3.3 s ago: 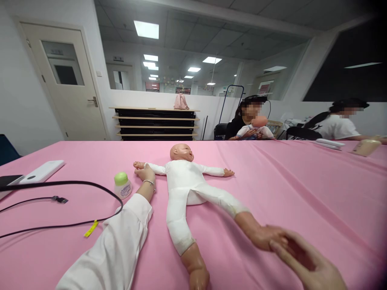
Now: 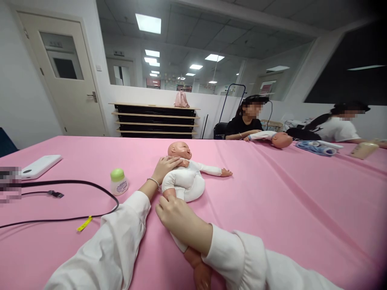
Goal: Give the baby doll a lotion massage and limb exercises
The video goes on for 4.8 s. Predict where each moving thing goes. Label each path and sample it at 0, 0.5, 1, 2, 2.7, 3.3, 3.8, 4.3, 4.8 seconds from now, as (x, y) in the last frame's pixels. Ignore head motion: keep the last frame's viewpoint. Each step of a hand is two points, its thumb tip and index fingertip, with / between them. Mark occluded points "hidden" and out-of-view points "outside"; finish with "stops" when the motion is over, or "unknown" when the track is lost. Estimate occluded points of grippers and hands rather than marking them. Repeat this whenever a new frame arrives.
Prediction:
left hand: (178, 166)/(183, 161) (149, 160)/(135, 156) (152, 166)/(143, 157) (139, 260)/(143, 249) (211, 200)/(217, 203) (213, 209)/(217, 210) (206, 261)/(208, 265) (203, 258)/(204, 265) (178, 248)/(180, 251)
right hand: (164, 208)/(163, 213) (244, 240)/(242, 230) (245, 265)/(236, 246) (222, 167)/(218, 162) (189, 158)/(187, 153) (194, 158)/(193, 154) (220, 163)/(220, 158) stops

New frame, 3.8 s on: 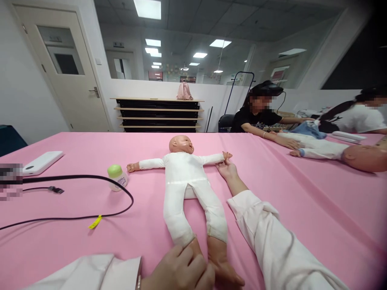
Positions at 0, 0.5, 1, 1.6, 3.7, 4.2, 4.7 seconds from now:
left hand: (205, 267)/(208, 270) (202, 263)/(203, 270) (175, 251)/(177, 254) (181, 200)/(198, 187) (189, 269)/(195, 262) (148, 217)/(159, 216) (196, 190)/(206, 192)
right hand: (224, 159)/(224, 153) (225, 159)/(224, 153) (225, 158)/(223, 153) (202, 156)/(204, 150) unknown

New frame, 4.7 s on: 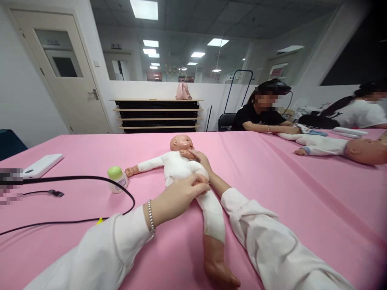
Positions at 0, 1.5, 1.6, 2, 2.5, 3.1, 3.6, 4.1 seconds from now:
left hand: (198, 190)/(208, 191) (202, 262)/(197, 254) (200, 262)/(196, 253) (193, 259)/(192, 254) (163, 184)/(178, 181) (201, 200)/(202, 202) (181, 191)/(188, 192) (217, 269)/(210, 270)
right hand: (192, 155)/(188, 148) (222, 153)/(219, 150) (222, 153)/(220, 150) (220, 154)/(220, 150) (220, 152)/(221, 146) (191, 159)/(187, 149) (220, 153)/(222, 150) (226, 154)/(230, 157)

